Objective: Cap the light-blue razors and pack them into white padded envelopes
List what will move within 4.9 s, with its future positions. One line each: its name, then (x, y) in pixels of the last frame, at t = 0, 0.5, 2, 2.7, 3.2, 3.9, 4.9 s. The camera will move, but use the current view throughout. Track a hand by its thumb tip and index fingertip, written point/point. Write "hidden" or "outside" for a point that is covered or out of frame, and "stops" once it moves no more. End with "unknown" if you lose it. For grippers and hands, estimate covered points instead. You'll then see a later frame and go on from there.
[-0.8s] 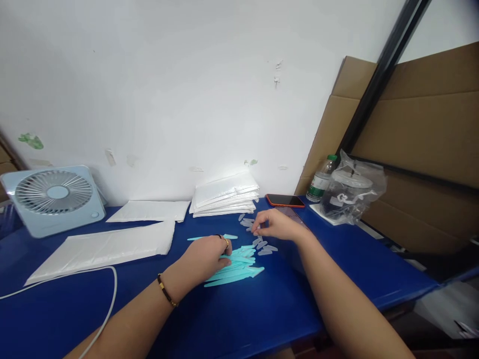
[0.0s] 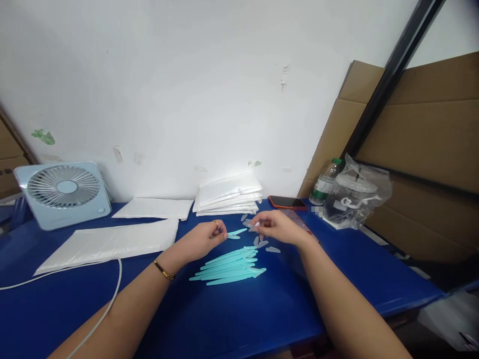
light-blue razor: hidden hidden (230, 247) (230, 233) (230, 232) (223, 231) hidden
light-blue razor: hidden hidden hidden hidden hidden (229, 251) (228, 235)
clear razor cap: (251, 225) (243, 234) hidden hidden hidden hidden hidden
clear razor cap: hidden hidden hidden hidden hidden (262, 244) (252, 219)
left hand: (227, 234)/(223, 239) (228, 233)/(223, 244) (227, 248)/(223, 251) (226, 235)/(221, 239) (225, 235)/(221, 238) (224, 254)/(221, 253) (228, 239)/(222, 241)
right hand: (255, 230)/(251, 228) (246, 237)/(243, 235) (263, 229)/(259, 229) (259, 220)/(259, 223) (254, 223)/(255, 226) (266, 249)/(265, 244) (259, 219)/(257, 225)

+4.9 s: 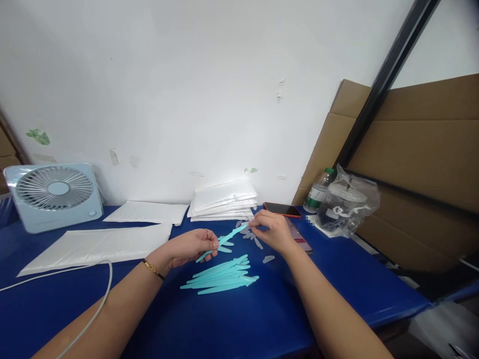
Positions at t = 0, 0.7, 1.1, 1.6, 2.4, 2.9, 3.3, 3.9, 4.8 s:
light-blue razor: (222, 241) (220, 237) (212, 247) hidden hidden hidden hidden hidden hidden
light-blue razor: hidden hidden hidden (224, 259) (223, 239) (217, 239) hidden hidden hidden
clear razor cap: hidden hidden (255, 240) (253, 237) (245, 234) hidden hidden hidden hidden
clear razor cap: hidden hidden hidden (269, 258) (269, 258) (269, 258) (256, 252) (238, 250) hidden
left hand: (222, 246)/(215, 248) (215, 243)/(212, 244) (218, 252)/(215, 248) (219, 263)/(217, 266) (216, 243)/(215, 244) (214, 241)/(213, 241) (219, 261)/(216, 264) (215, 254)/(213, 257) (227, 269)/(223, 265)
right hand: (253, 226)/(251, 232) (248, 231)/(245, 234) (258, 244)/(260, 243) (253, 238)/(253, 235) (250, 231)/(248, 229) (255, 243)/(253, 235) (264, 256)/(259, 254) (246, 250)/(239, 252) (258, 232)/(253, 232)

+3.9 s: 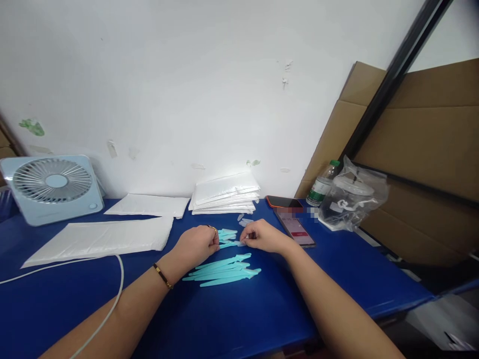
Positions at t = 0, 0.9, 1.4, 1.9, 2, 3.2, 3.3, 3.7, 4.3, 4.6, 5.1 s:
light-blue razor: hidden (229, 260) (226, 234) (224, 232) (224, 232) hidden hidden hidden hidden hidden hidden
light-blue razor: hidden hidden hidden hidden hidden (226, 262) (226, 262) (226, 262) (228, 261) (229, 250) (223, 227)
clear razor cap: hidden (254, 228) (253, 227) (243, 227) (243, 227) hidden hidden hidden hidden hidden hidden
left hand: (217, 247)/(214, 250) (229, 262)/(224, 258) (224, 235)/(222, 242) (219, 232)/(219, 236) (219, 233)/(219, 237) (220, 241)/(216, 245) (220, 242)/(216, 245) (221, 241)/(220, 242) (224, 260)/(222, 262) (223, 249)/(220, 252) (224, 230)/(217, 236)
right hand: (248, 243)/(241, 245) (261, 226)/(255, 226) (259, 229)/(257, 231) (249, 226)/(246, 222) (248, 227)/(245, 223) (250, 233)/(249, 233) (248, 234)/(247, 234) (241, 235)/(239, 234) (248, 226)/(244, 222) (246, 229)/(243, 227) (250, 221)/(248, 222)

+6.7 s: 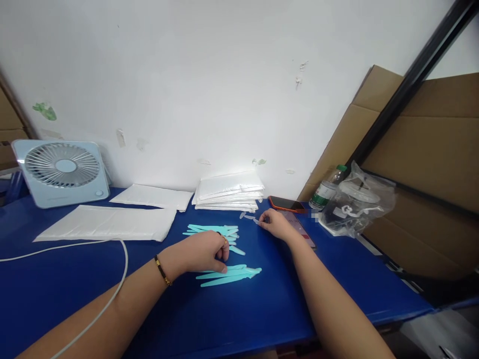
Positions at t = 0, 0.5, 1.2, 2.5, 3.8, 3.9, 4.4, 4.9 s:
light-blue razor: (226, 268) (223, 232) (224, 232) hidden hidden hidden hidden hidden
light-blue razor: hidden (225, 272) (225, 272) (225, 227) hidden hidden hidden hidden
light-blue razor: hidden (232, 279) (232, 279) (232, 279) (241, 276) (239, 271) (226, 221) (225, 221)
clear razor cap: (257, 221) (248, 224) (239, 228) hidden hidden hidden hidden hidden
clear razor cap: hidden hidden hidden hidden (250, 220) (253, 215) (253, 208) (251, 209)
left hand: (227, 269)/(224, 263) (223, 233)/(219, 239) (226, 228)/(221, 234) (222, 228)/(219, 231) (234, 277)/(233, 275) (232, 267)/(230, 270) (225, 223)/(221, 230) (224, 221)/(218, 229)
right hand: (261, 223)/(260, 223) (255, 224)/(252, 223) (244, 232)/(243, 226) (256, 211)/(254, 212) (252, 224)/(252, 224) (253, 220)/(253, 218) (261, 207)/(261, 207) (259, 211)/(257, 208)

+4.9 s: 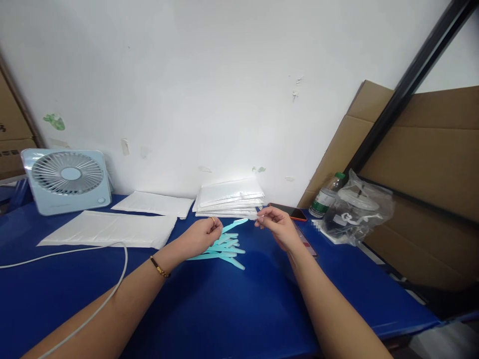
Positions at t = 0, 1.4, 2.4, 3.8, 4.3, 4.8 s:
bunch of capped light-blue razors: (221, 249) (223, 249) (218, 248) (221, 249) (236, 285) (246, 241)
left hand: (225, 229)/(219, 236) (209, 257)/(214, 249) (223, 252)/(229, 243) (214, 248)/(220, 243) (236, 251)/(232, 257) (139, 247)/(160, 220)
right hand: (260, 219)/(258, 216) (233, 259)/(224, 244) (226, 269)/(227, 267) (234, 260)/(231, 257) (228, 288)/(216, 298) (233, 244)/(230, 244)

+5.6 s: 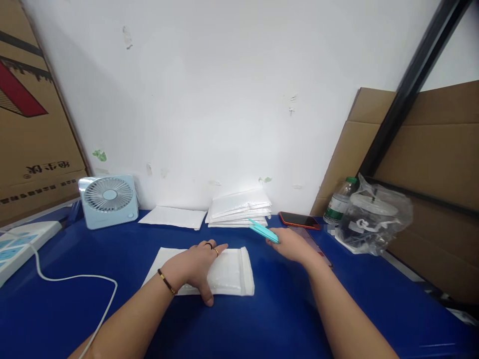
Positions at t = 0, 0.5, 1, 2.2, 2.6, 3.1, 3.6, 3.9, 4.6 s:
bunch of capped light-blue razors: (268, 234) (257, 249) (250, 258) hidden hidden hidden hidden hidden hidden
white padded envelope: (201, 271) (203, 251) (205, 263) (208, 267) (208, 266) (207, 264) (195, 266) (191, 264) (157, 206)
left hand: (207, 301)/(227, 246) (214, 262)/(226, 241) (239, 264)/(241, 253) (180, 294)/(199, 249) (191, 294)/(204, 242) (202, 286)/(218, 251) (225, 279)/(232, 260) (223, 259)/(227, 254) (153, 212)/(144, 211)
right hand: (271, 242)/(270, 243) (272, 251)/(265, 249) (257, 262)/(241, 229) (250, 278)/(243, 259) (253, 248)/(252, 243) (246, 260)/(240, 254) (243, 283)/(236, 265) (243, 259)/(237, 249) (197, 200)/(198, 204)

